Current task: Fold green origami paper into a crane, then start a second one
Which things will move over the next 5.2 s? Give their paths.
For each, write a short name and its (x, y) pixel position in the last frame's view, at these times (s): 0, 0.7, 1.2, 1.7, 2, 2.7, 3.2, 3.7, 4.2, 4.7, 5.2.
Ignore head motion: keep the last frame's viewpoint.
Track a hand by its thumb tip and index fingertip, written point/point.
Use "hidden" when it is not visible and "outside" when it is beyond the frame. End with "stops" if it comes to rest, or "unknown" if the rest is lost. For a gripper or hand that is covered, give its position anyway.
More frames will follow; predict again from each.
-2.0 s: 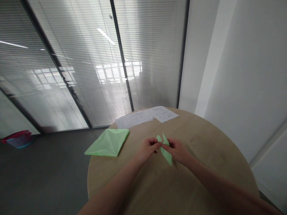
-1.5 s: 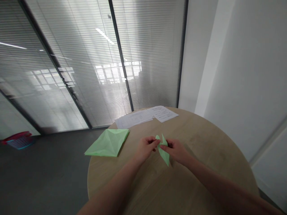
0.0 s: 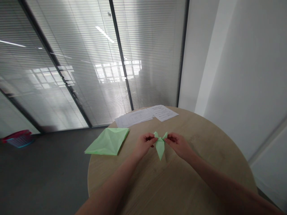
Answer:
green origami crane: (160, 145) (161, 144) (161, 144) (160, 143) (160, 143) (158, 144) (160, 148) (161, 148) (162, 147) (162, 147) (161, 137)
left hand: (159, 139)/(157, 141) (158, 139)/(157, 141) (158, 138)/(156, 140) (158, 140)/(158, 136) (158, 140)/(158, 141) (159, 140)/(156, 139) (160, 145)/(157, 144) (159, 147)/(154, 151) (157, 145)/(152, 149) (157, 145)/(152, 149) (161, 141)/(159, 142)
right hand: (165, 140)/(164, 141) (165, 141)/(166, 143) (164, 140)/(167, 143) (164, 141)/(166, 143) (165, 142)/(166, 144) (164, 145)/(164, 145) (162, 143)/(163, 148) (164, 146)/(169, 150) (166, 145)/(170, 149) (167, 144)/(170, 149) (167, 136)/(167, 133)

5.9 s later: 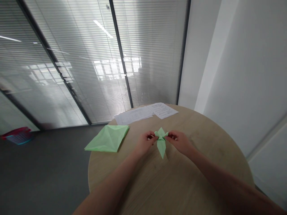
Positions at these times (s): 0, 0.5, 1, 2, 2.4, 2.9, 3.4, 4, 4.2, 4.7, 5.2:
green origami crane: (161, 140) (161, 138) (162, 138) (158, 141) (160, 147) (162, 149) (162, 149) (162, 147) (162, 148) (163, 148) (162, 142)
left hand: (159, 137)/(157, 138) (159, 136)/(157, 136) (158, 137)/(157, 135) (161, 142)/(159, 144) (161, 149)/(159, 150) (161, 153)/(160, 152) (161, 152)/(157, 155) (158, 151)/(154, 155) (158, 151)/(155, 155) (158, 151)/(155, 155) (158, 145)/(156, 149)
right hand: (166, 137)/(166, 140) (167, 136)/(166, 138) (166, 138)/(165, 139) (163, 144)/(161, 143) (166, 140)/(165, 138) (166, 152)/(170, 154) (165, 151)/(170, 156) (166, 148)/(170, 154) (166, 148)/(170, 154) (168, 149)/(171, 154) (167, 138)/(165, 140)

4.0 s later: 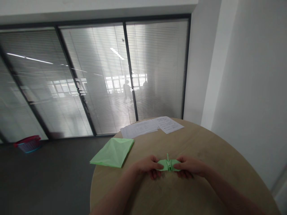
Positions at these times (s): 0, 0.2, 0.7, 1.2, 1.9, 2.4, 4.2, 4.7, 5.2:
green origami crane: (169, 165) (169, 167) (170, 166) (169, 160) (168, 152) (167, 150) (194, 131) stops
left hand: (165, 170)/(161, 175) (165, 169)/(161, 174) (164, 169)/(161, 174) (165, 163)/(162, 167) (168, 157)/(167, 160) (168, 156)/(166, 159) (172, 165)/(169, 170) (171, 166)/(170, 170) (166, 161)/(167, 164)
right hand: (173, 167)/(178, 174) (174, 167)/(178, 175) (176, 168)/(179, 174) (174, 155)/(172, 157) (172, 153)/(172, 150) (172, 152)/(172, 153) (197, 129)/(194, 132) unknown

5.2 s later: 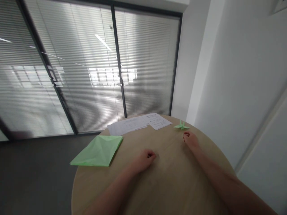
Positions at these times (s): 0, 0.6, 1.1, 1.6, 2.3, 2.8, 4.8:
green square paper sheet: (99, 150) (98, 151) (98, 152) (98, 151) (146, 165) (155, 159) (157, 160)
left hand: (155, 156)/(156, 159) (119, 147)/(116, 143) (114, 144)/(113, 147) (115, 144)/(114, 146) (158, 152)/(158, 154) (141, 142)/(138, 136) (137, 138)/(137, 139)
right hand: (184, 134)/(184, 134) (170, 142)/(169, 142) (168, 144)/(167, 144) (168, 144)/(166, 144) (161, 142)/(154, 147) (164, 144)/(161, 143) (166, 141)/(163, 143)

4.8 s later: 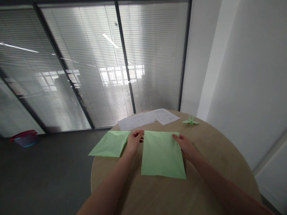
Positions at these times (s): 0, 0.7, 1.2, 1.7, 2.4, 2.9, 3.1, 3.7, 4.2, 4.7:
green square paper sheet: (163, 153) (159, 140) (160, 139) (161, 138) (161, 144) (162, 147) (162, 150) stops
left hand: (144, 132)/(144, 133) (149, 135)/(150, 137) (148, 135)/(149, 138) (148, 136)/(150, 137) (145, 138)/(146, 137) (149, 141)/(149, 141) (149, 145)/(151, 143) (160, 152)/(158, 143) (154, 147)/(150, 140) (150, 145)/(148, 140)
right hand: (172, 135)/(170, 138) (171, 137)/(169, 136) (171, 137)/(169, 137) (173, 137)/(170, 135) (174, 141)/(172, 138) (178, 135)/(173, 137) (169, 144)/(166, 139) (165, 150)/(165, 142) (171, 146)/(172, 141) (172, 145)/(172, 144)

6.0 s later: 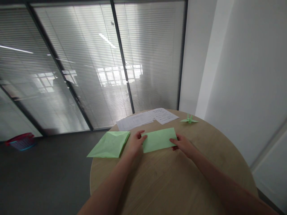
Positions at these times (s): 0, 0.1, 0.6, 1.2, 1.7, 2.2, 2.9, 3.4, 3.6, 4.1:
green square paper sheet: (159, 140) (159, 142) (155, 154) (155, 154) (153, 156) (152, 157) (153, 156) (156, 153) stops
left hand: (146, 136)/(146, 132) (145, 135)/(144, 129) (151, 143)/(151, 147) (151, 144)/(151, 147) (150, 144)/(152, 144) (152, 143)/(153, 145) (151, 140)/(153, 142) (152, 144)/(155, 142) (153, 143)/(154, 144) (149, 143)/(152, 142)
right hand: (170, 140)/(169, 139) (169, 140)/(168, 140) (166, 145)/(161, 144) (165, 147)/(163, 147) (170, 152)/(158, 148) (167, 155)/(156, 153) (162, 151)/(157, 144) (168, 137)/(162, 143) (167, 138)/(161, 143) (172, 133)/(163, 140)

